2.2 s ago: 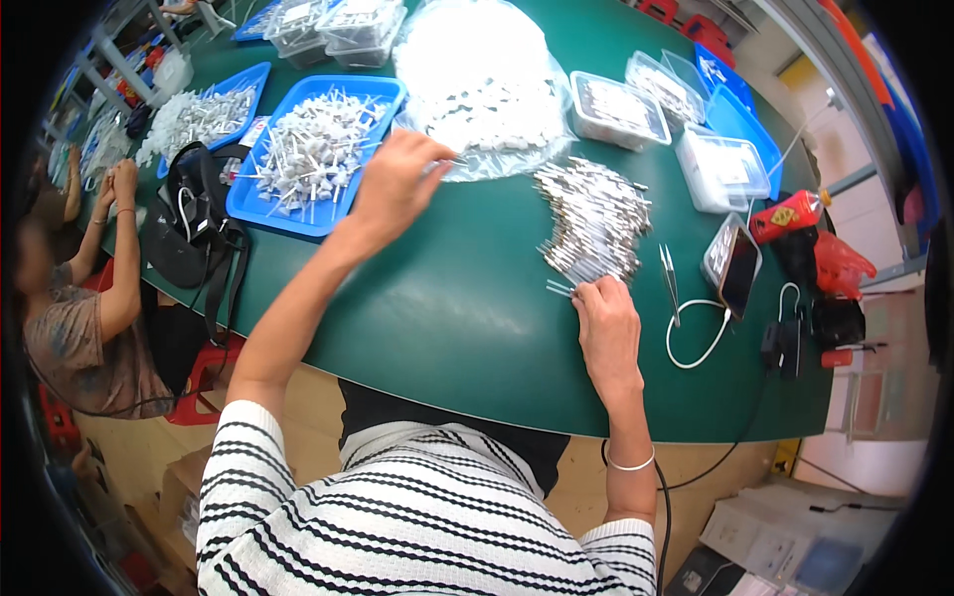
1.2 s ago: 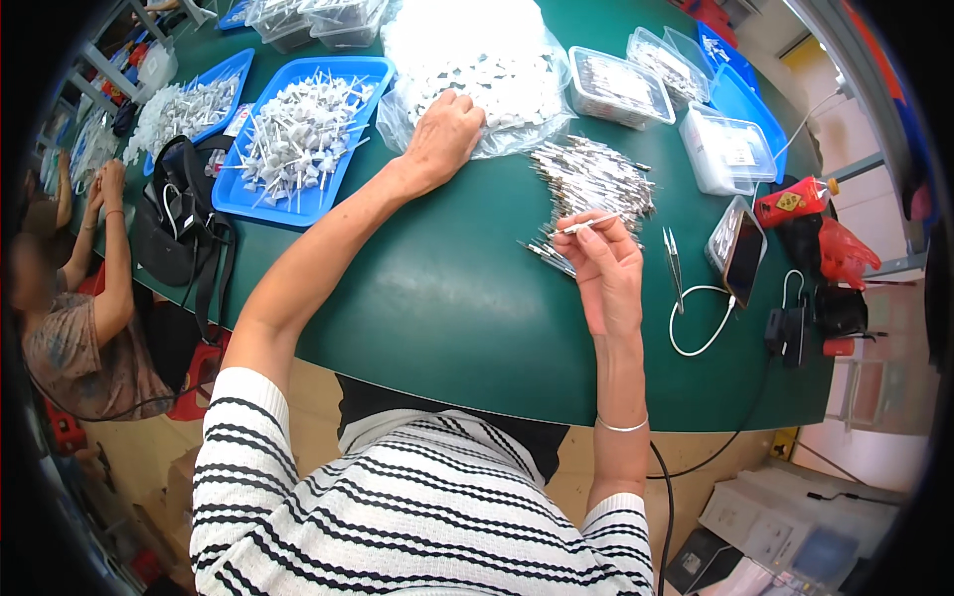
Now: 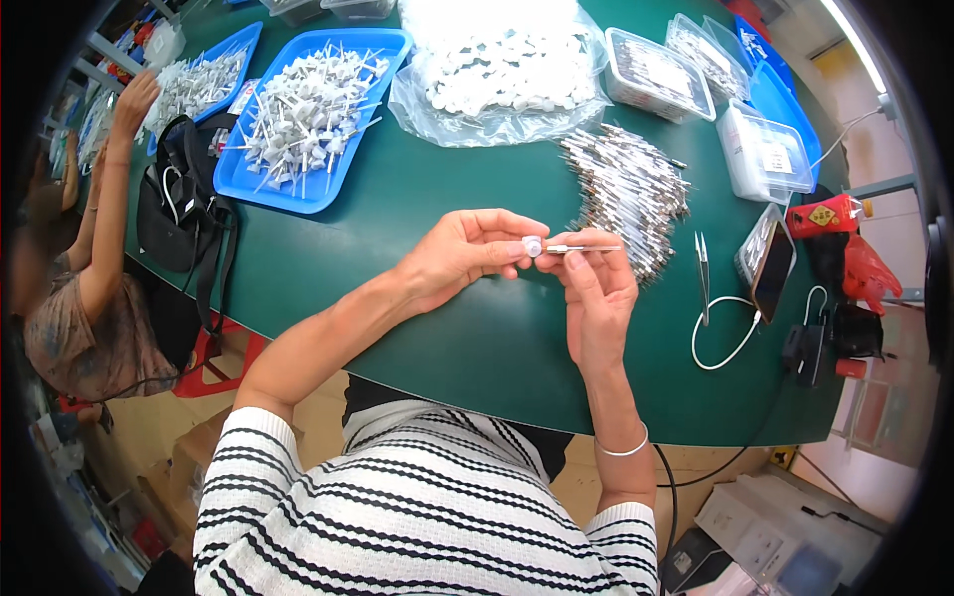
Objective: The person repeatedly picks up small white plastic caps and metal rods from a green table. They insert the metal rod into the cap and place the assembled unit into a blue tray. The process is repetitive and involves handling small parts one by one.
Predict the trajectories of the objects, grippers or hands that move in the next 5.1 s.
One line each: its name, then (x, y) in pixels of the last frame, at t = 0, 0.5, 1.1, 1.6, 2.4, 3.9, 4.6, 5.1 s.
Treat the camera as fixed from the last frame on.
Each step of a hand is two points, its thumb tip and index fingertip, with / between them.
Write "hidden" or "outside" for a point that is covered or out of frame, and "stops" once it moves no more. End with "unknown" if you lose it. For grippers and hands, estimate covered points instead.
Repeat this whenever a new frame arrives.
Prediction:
thin metal rod with clear sleeve: (581, 249) (585, 253) (582, 256) (574, 259) (573, 261) (575, 260) (568, 263) (553, 265)
left hand: (524, 248)/(540, 234) (524, 245)/(539, 237) (526, 247)/(540, 240) (523, 245)/(537, 239) (521, 243)/(539, 240) (520, 243)/(539, 238) (522, 255)/(535, 229) (526, 269)/(535, 241)
right hand: (572, 256)/(571, 241) (571, 256)/(576, 245) (565, 259)/(569, 250) (559, 261)/(567, 251) (557, 262)/(566, 249) (558, 262)/(565, 251) (555, 264)/(561, 245) (550, 270)/(547, 268)

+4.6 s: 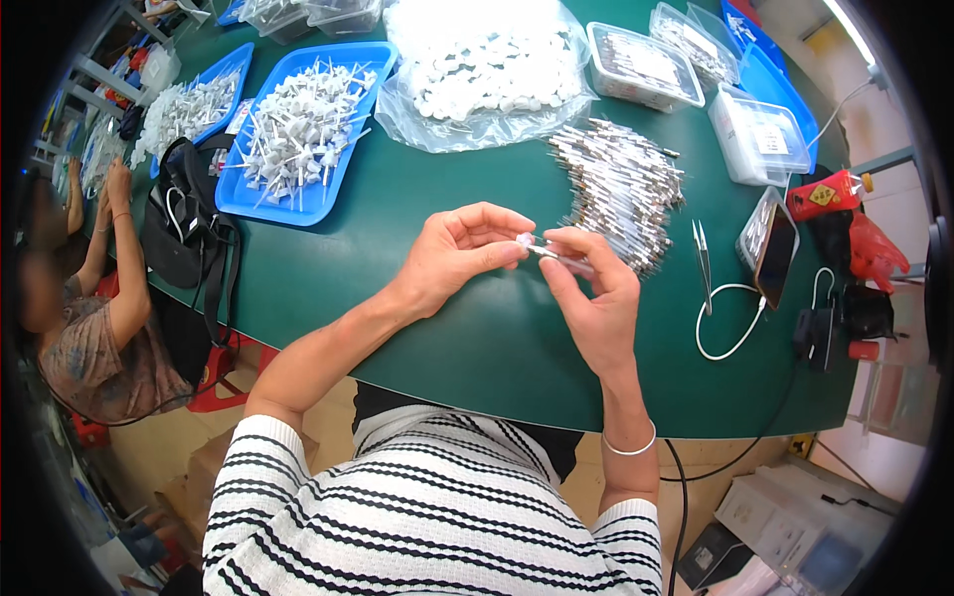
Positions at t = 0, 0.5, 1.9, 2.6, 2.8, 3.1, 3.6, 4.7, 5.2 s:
small white plastic cap: (525, 240) (532, 250) (532, 270) (524, 277) (524, 274) (524, 273) (518, 277) hidden hidden
thin metal rod with clear sleeve: hidden hidden hidden hidden hidden hidden hidden (616, 208) (589, 234)
left hand: (515, 253)/(527, 226) (519, 266)/(527, 238) (511, 270)/(535, 262) (513, 271)/(521, 270) (513, 267)/(522, 270) (515, 265)/(524, 268) (514, 268)/(517, 271) (461, 114)/(457, 109) (521, 202)/(519, 201)
right hand: (548, 260)/(552, 241) (543, 266)/(541, 265) (539, 274)/(522, 273) (530, 276)/(515, 271) (530, 275)/(517, 271) (527, 274)/(516, 274) (522, 279)/(515, 275) (608, 217)/(615, 210) (594, 238)/(577, 220)

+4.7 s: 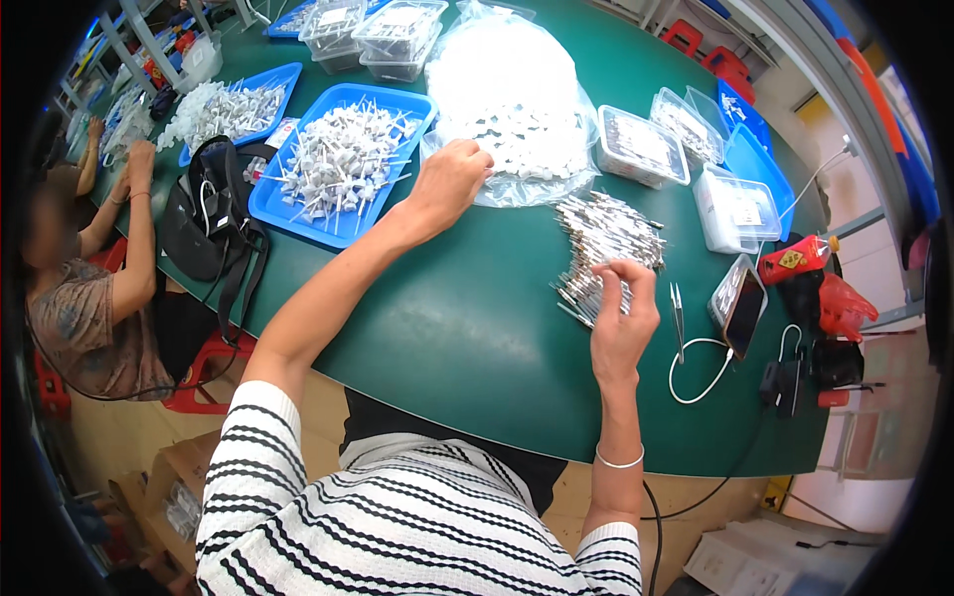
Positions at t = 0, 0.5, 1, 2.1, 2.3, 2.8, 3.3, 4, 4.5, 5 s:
small white plastic cap: hidden (536, 256) (543, 288) stops
thin metal rod with clear sleeve: (608, 267) (585, 286) (573, 287) (583, 298) (584, 298) (581, 300) stops
left hand: (487, 175)/(484, 170) (532, 256)/(529, 254) (535, 291)/(542, 282) (532, 281)/(547, 282) stops
right hand: (601, 273)/(607, 268) (589, 289)/(576, 274) (574, 289)/(555, 279) (566, 294)/(570, 290) stops

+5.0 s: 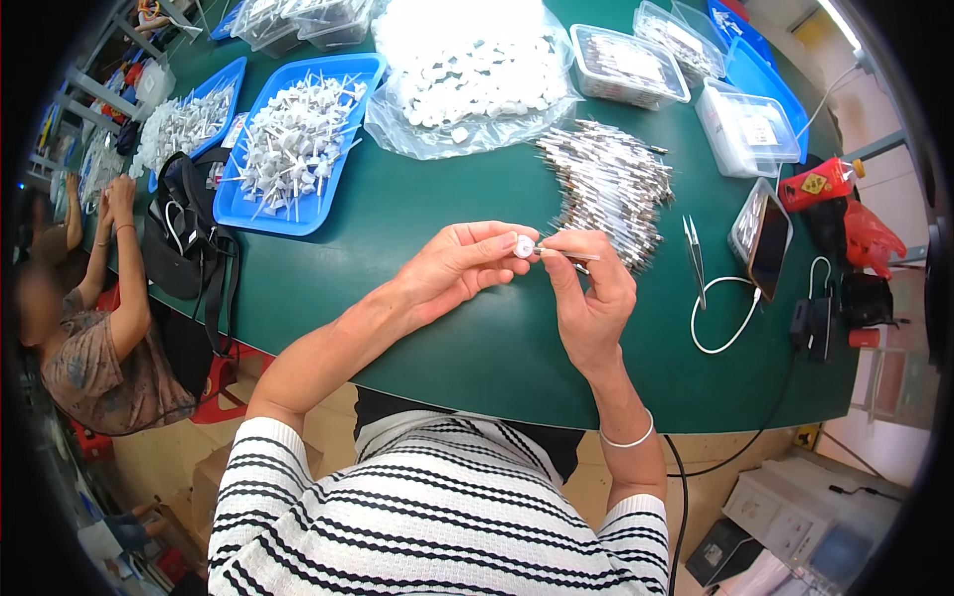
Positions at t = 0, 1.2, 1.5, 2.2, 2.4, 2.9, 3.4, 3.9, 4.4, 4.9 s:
thin metal rod with clear sleeve: (568, 255) (564, 247) (564, 249) (561, 249) (560, 249) (560, 249) (556, 251) stops

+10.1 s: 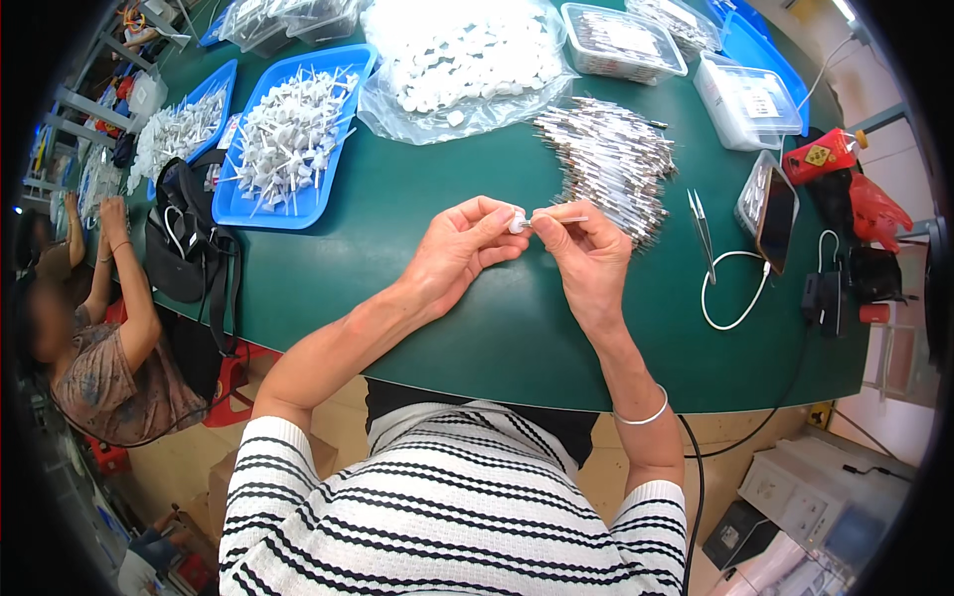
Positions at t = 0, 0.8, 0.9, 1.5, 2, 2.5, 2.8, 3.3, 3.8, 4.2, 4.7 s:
small white plastic cap: (517, 222) (524, 215) (523, 217) (526, 225) (528, 232) (534, 227) (535, 232) (533, 226) (525, 228) (524, 227) hidden
thin metal rod with clear sleeve: (560, 221) (563, 226) (556, 233) (541, 235) (540, 240) hidden hidden hidden hidden hidden hidden
left hand: (505, 208)/(517, 217) (515, 227)/(522, 200) (514, 228)/(522, 202) (516, 237)/(522, 215) (517, 241)/(522, 225) (523, 242)/(529, 219) (522, 242)/(530, 223) (533, 245)/(529, 228) (512, 216)/(513, 236) (510, 210)/(511, 231) (253, 111)/(246, 111)
right hand: (541, 221)/(538, 219) (558, 227)/(556, 220) (553, 232)/(551, 226) (543, 239)/(550, 240) (538, 242)/(545, 249) (545, 236)/(535, 239) (544, 238)/(530, 242) (537, 238)/(545, 227) (528, 241)/(539, 234) (526, 242)/(533, 230) (604, 257)/(605, 252)

